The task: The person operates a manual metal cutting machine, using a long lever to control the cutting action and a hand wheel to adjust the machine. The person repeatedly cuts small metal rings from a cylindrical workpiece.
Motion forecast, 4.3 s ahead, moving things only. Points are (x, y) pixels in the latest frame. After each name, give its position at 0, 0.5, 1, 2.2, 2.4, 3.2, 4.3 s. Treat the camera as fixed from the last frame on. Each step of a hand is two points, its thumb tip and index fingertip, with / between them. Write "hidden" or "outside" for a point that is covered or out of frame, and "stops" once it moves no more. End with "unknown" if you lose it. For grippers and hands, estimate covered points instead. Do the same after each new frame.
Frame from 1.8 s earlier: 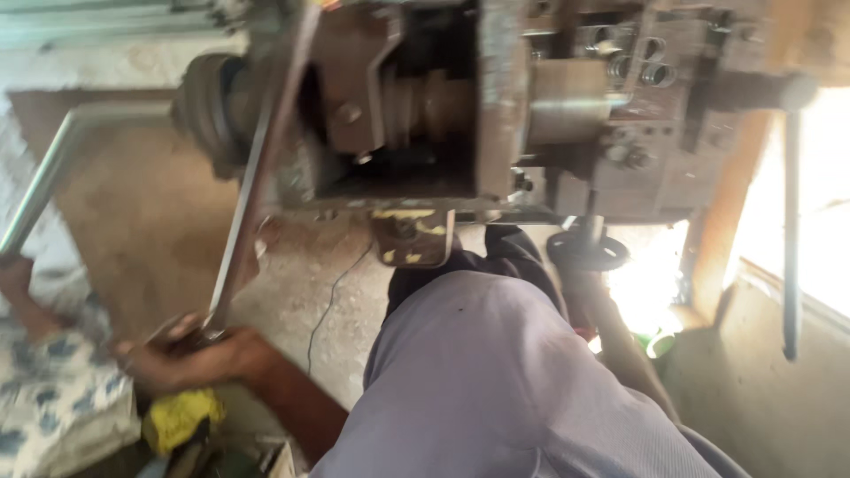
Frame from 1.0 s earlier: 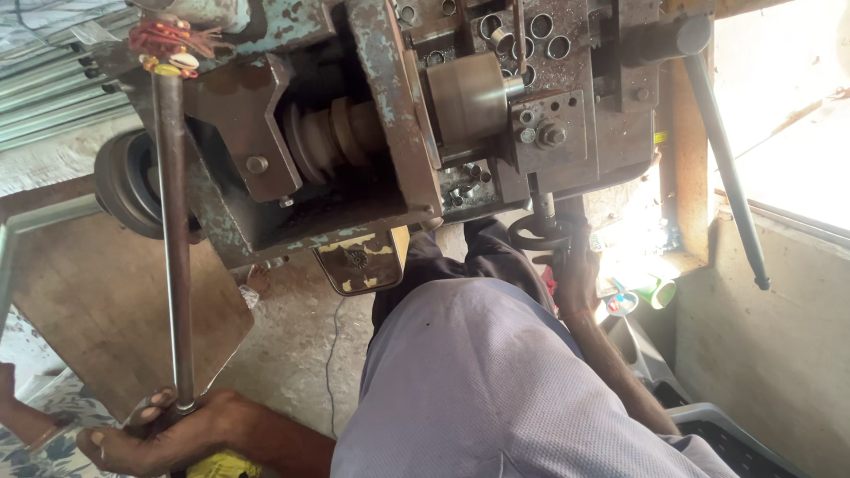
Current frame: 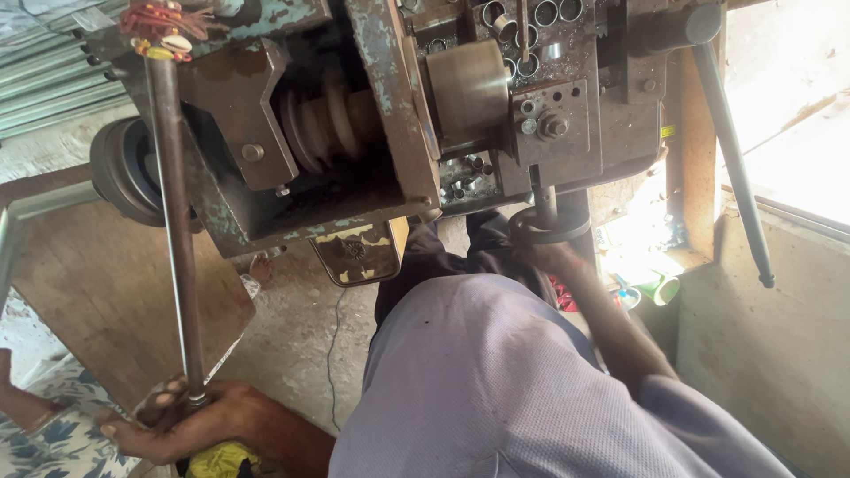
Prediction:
left hand: (111, 432)/(102, 403) (94, 432)/(77, 413) (100, 431)/(80, 413) (110, 427)/(117, 392) (89, 437)/(84, 414) (101, 422)/(82, 414) (115, 432)/(111, 398)
right hand: (521, 240)/(521, 236) (550, 250)/(548, 230) (575, 219)/(549, 238) (545, 232)/(547, 231) (511, 230)/(510, 224) (591, 221)/(555, 224) (541, 234)/(536, 226)

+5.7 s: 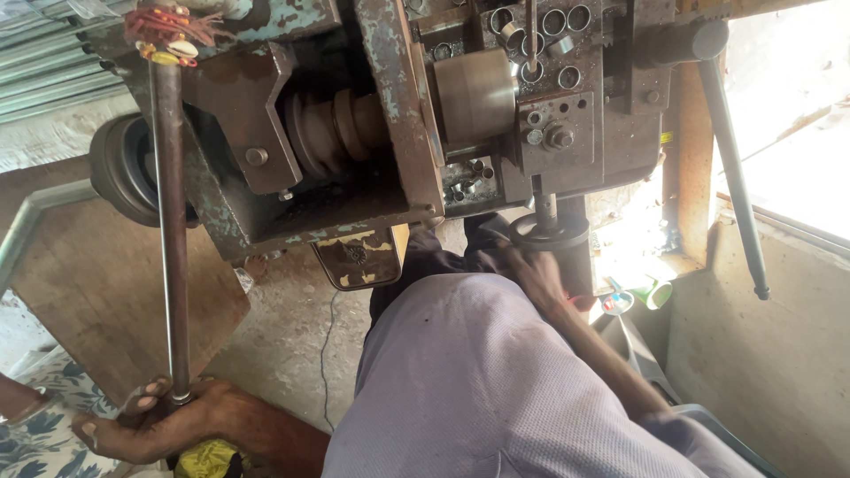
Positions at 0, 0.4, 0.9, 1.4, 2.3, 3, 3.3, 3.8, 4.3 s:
right hand: (510, 241)/(515, 243) (533, 267)/(528, 264) (507, 251)/(495, 246) (555, 238)/(533, 249) (564, 228)/(554, 224) (523, 257)/(522, 235) (516, 236)/(513, 234) (560, 237)/(584, 219) (527, 229)/(526, 223)

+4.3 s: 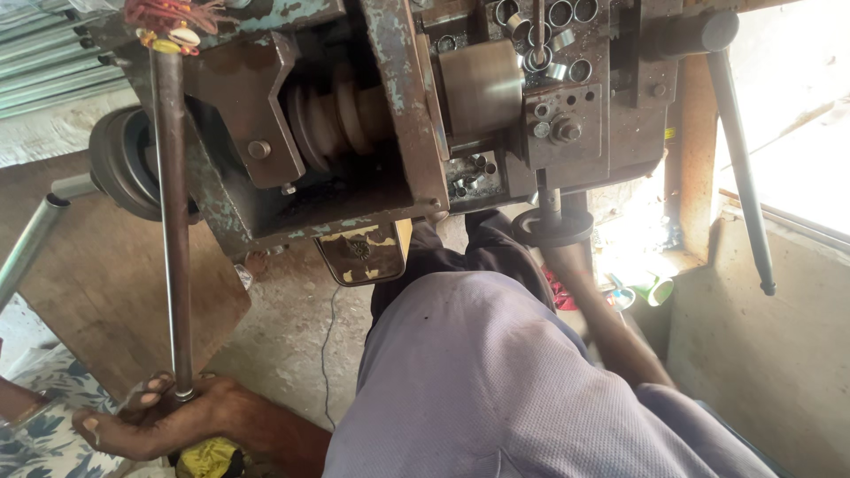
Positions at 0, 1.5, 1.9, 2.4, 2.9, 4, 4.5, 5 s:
left hand: (97, 430)/(74, 414) (89, 435)/(86, 401) (79, 434)/(90, 405) (84, 429)/(100, 400) (90, 430)/(87, 400) (83, 435)/(113, 402) (82, 432)/(109, 401) (93, 431)/(106, 397)
right hand: (532, 226)/(531, 220) (504, 236)/(505, 229) (540, 222)/(536, 222) (594, 228)/(554, 242) (519, 237)/(519, 243) (544, 232)/(537, 236) (575, 231)/(558, 228) (547, 240)/(535, 246)

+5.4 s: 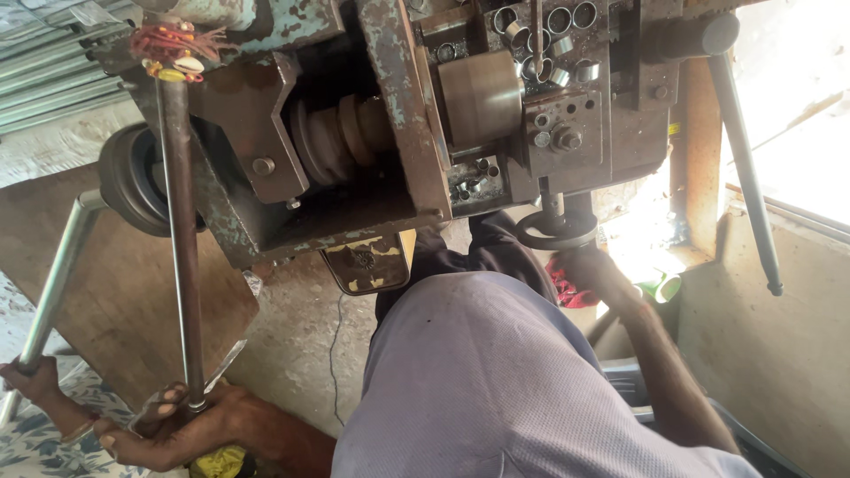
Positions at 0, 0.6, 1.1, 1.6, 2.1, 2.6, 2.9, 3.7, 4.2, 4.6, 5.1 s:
left hand: (110, 442)/(105, 409) (119, 443)/(122, 404) (99, 445)/(114, 404) (104, 441)/(122, 402) (107, 436)/(122, 403) (106, 436)/(102, 404) (190, 390)/(129, 440) (102, 436)/(113, 404) (108, 443)/(107, 410) (107, 441)/(98, 412) (123, 446)/(140, 404)
right hand: (554, 265)/(557, 262) (514, 243)/(515, 239) (563, 240)/(552, 227) (591, 229)/(554, 247) (556, 235)/(548, 251) (540, 267)/(526, 258) (551, 235)/(548, 231) (570, 238)/(555, 246) (555, 243)/(566, 232) (562, 254)/(569, 253) (540, 232)/(539, 233)

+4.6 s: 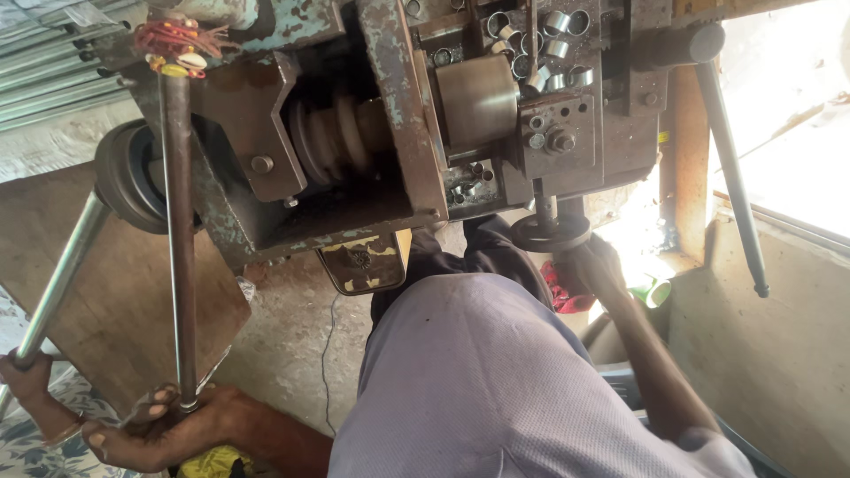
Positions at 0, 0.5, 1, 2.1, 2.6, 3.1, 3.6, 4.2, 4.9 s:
left hand: (96, 441)/(86, 412) (113, 446)/(130, 404) (94, 450)/(115, 409) (97, 439)/(91, 410) (121, 438)/(127, 402) (89, 438)/(113, 412) (93, 438)/(94, 412) (92, 443)/(95, 415) (111, 443)/(142, 411)
right hand: (556, 257)/(563, 255) (534, 234)/(533, 236) (529, 235)/(527, 230) (538, 224)/(532, 230) (549, 245)/(551, 231) (529, 237)/(523, 230) (587, 231)/(556, 240) (527, 228)/(532, 229) (508, 237)/(515, 238)

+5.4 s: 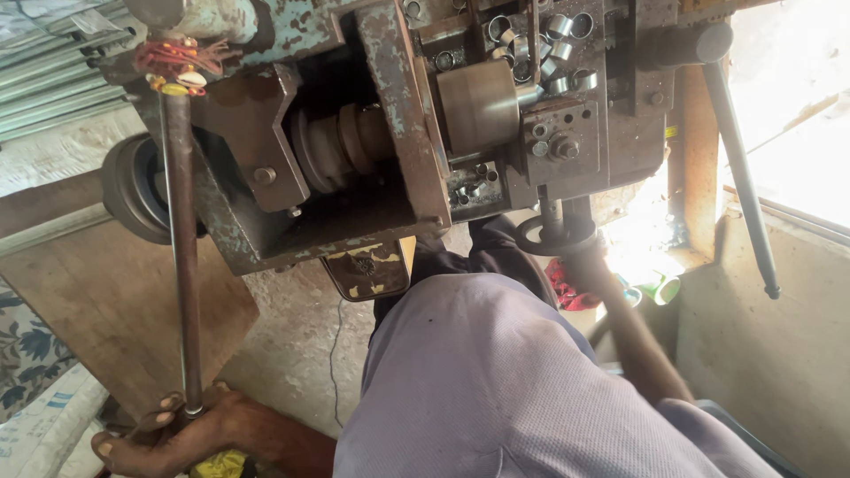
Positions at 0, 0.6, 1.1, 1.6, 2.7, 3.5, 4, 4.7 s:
left hand: (101, 446)/(153, 426) (104, 445)/(143, 425) (104, 449)/(117, 420) (126, 456)/(142, 419) (104, 450)/(131, 424) (105, 453)/(110, 425) (166, 447)/(142, 438) (101, 453)/(132, 428)
right hand: (558, 236)/(552, 226) (607, 232)/(566, 252) (518, 237)/(518, 243) (535, 248)/(530, 237) (591, 231)/(557, 242) (548, 248)/(553, 245) (564, 262)/(561, 235) (534, 246)/(530, 255)

